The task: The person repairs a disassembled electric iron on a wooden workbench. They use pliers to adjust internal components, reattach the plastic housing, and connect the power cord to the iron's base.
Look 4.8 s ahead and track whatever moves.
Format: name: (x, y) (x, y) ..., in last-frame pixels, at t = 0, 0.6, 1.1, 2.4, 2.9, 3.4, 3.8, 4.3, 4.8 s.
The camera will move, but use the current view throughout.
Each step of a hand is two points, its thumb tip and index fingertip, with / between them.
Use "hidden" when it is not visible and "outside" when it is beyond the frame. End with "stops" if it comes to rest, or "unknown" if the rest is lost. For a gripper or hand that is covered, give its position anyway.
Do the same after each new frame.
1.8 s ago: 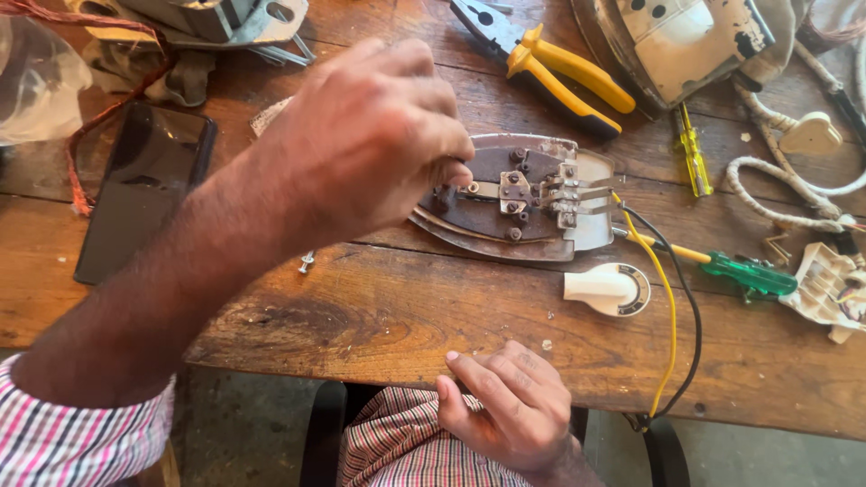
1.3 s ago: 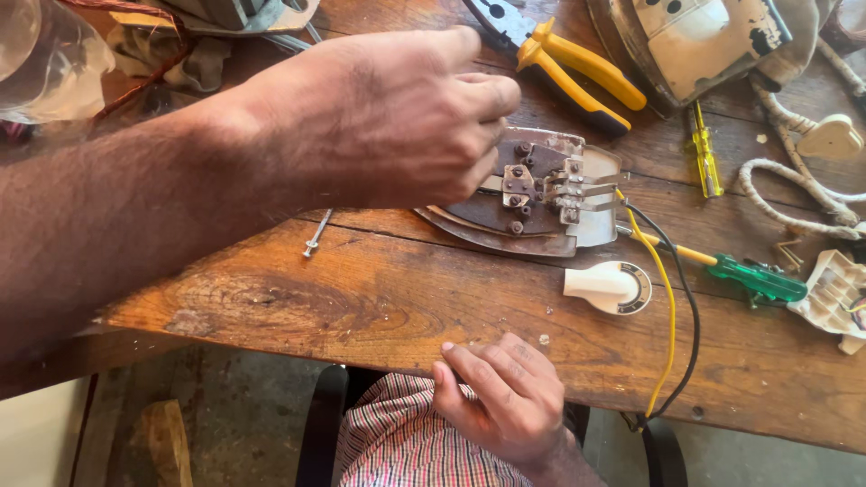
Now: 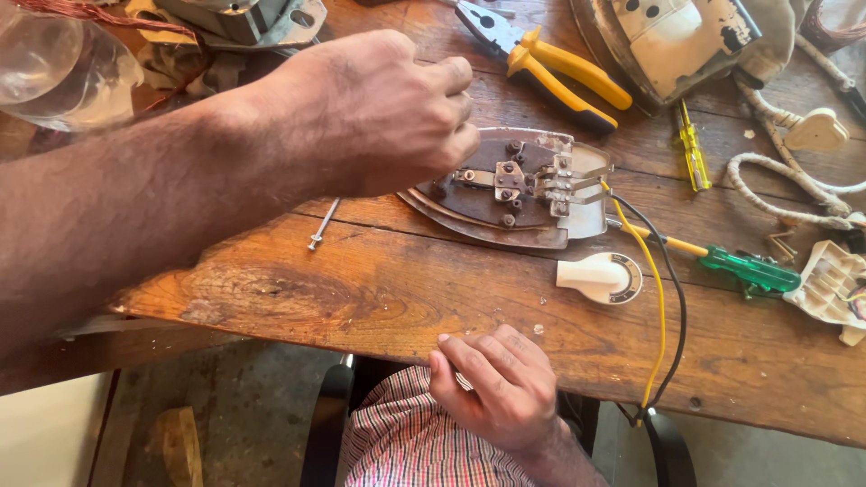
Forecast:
left hand: (425, 149)/(417, 112) (403, 154)/(425, 104) (427, 152)/(413, 123) (417, 146)/(419, 118) (423, 155)/(403, 131) (443, 165)/(399, 148) (459, 166)/(400, 146) (440, 177)/(429, 133) (397, 162)/(430, 127)

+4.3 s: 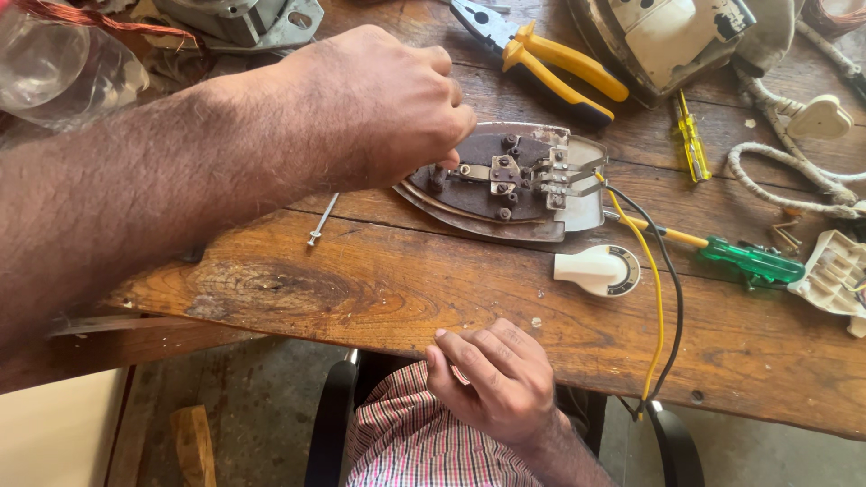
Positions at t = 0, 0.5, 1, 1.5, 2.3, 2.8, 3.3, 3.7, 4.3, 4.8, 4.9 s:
left hand: (438, 173)/(426, 130) (396, 159)/(427, 124) (403, 156)/(428, 118) (396, 156)/(430, 128) (407, 158)/(407, 145) (415, 151)/(433, 114) (456, 153)/(408, 144) (418, 148)/(419, 128) (414, 144)/(418, 131) (418, 141)/(434, 111) (422, 146)/(435, 114)

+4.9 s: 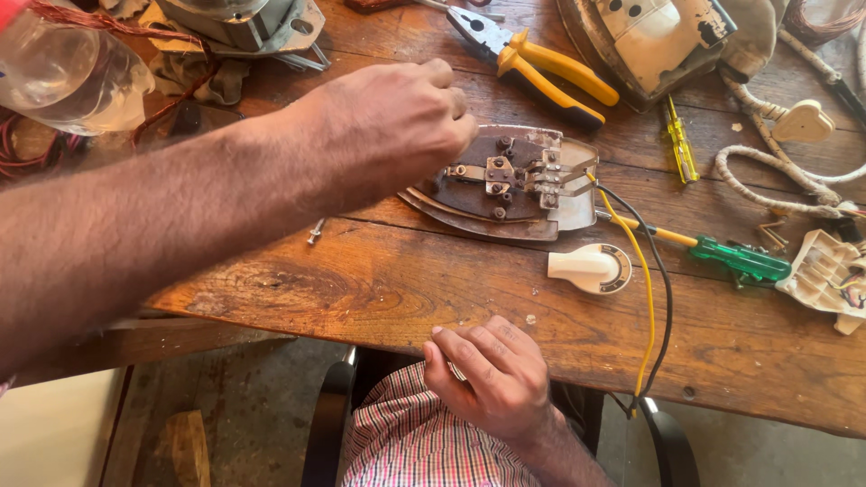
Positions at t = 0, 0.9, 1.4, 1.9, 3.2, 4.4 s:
left hand: (420, 149)/(433, 118) (437, 162)/(410, 148) (443, 152)/(412, 138) (431, 133)/(414, 128) (440, 156)/(412, 117) (449, 125)/(410, 139)

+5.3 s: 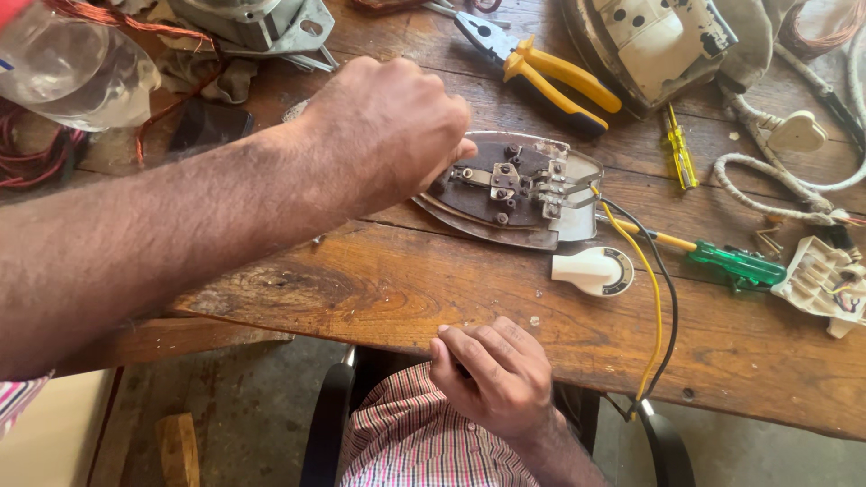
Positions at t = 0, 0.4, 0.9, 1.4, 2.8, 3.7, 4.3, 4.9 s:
yellow-handled pliers: (524, 64) (524, 64) (524, 64) (541, 63) (573, 121) (540, 132) (581, 115) (572, 132)
left hand: (460, 157)/(410, 142) (452, 161)/(435, 132) (438, 159)/(454, 127) (438, 209)/(428, 198) (433, 271)/(426, 265) stops
right hand: (439, 340)/(444, 331) (425, 345)/(431, 334) (624, 29)/(650, 3) (567, 110)/(594, 82) (706, 103)/(662, 87) (617, 99)/(614, 60) (693, 102)/(676, 74) (712, 121)/(687, 89)

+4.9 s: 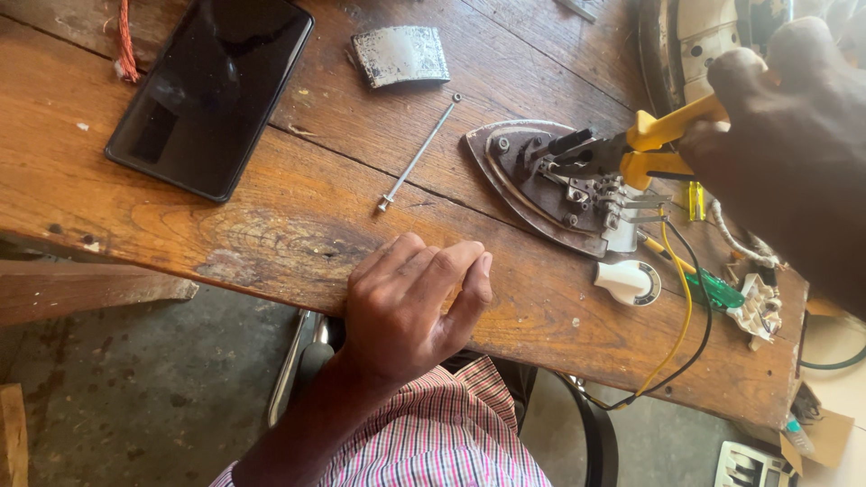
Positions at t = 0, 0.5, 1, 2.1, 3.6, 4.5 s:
yellow-handled pliers: (641, 150) (628, 149) (637, 153) (528, 335) (457, 285) (452, 282)
left hand: (483, 264)/(473, 253) (482, 264)/(471, 253) (484, 266)/(472, 255) (560, 141)/(566, 96) (499, 121)/(474, 94) (502, 133)/(454, 113)
right hand: (736, 170)/(722, 136) (703, 161)/(698, 139) (699, 164)/(702, 144) (529, 396)/(542, 358) (467, 338)/(490, 311) (461, 334)/(484, 307)

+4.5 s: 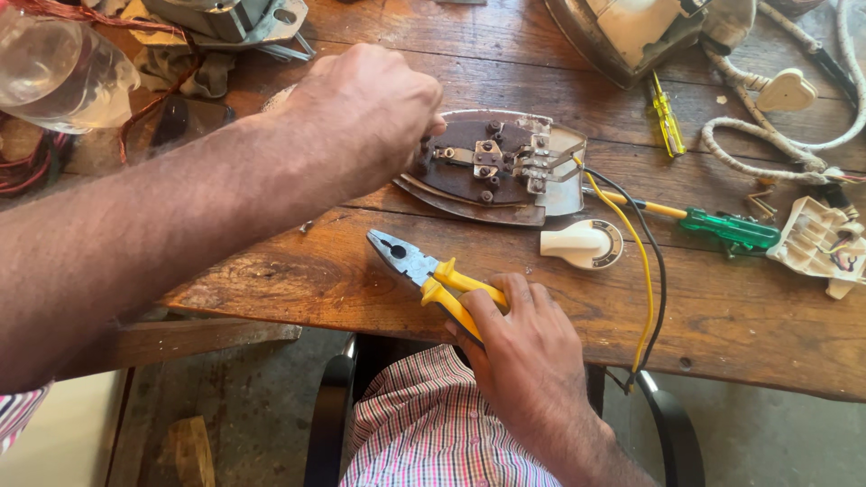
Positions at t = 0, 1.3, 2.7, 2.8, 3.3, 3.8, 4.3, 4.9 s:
yellow-handled pliers: (441, 283) (441, 283) (446, 284) (444, 284) (446, 284) (445, 284) (444, 284) (411, 273)
black thermostat shaft: hidden hidden (424, 144) (423, 136) (421, 127) stops
left hand: (436, 135)/(390, 132) (397, 128)/(384, 106) (427, 138)/(393, 123) (420, 145)/(396, 113) (407, 143)/(396, 97) (436, 122)/(402, 120) (435, 120)/(402, 121) (469, 91)/(419, 119)
right hand: (454, 331)/(473, 301) (452, 328)/(476, 305) (452, 332)/(473, 306) (453, 332)/(474, 306) (454, 332)/(475, 308) (455, 333)/(476, 309) (454, 333)/(475, 309) (422, 323)/(441, 285)

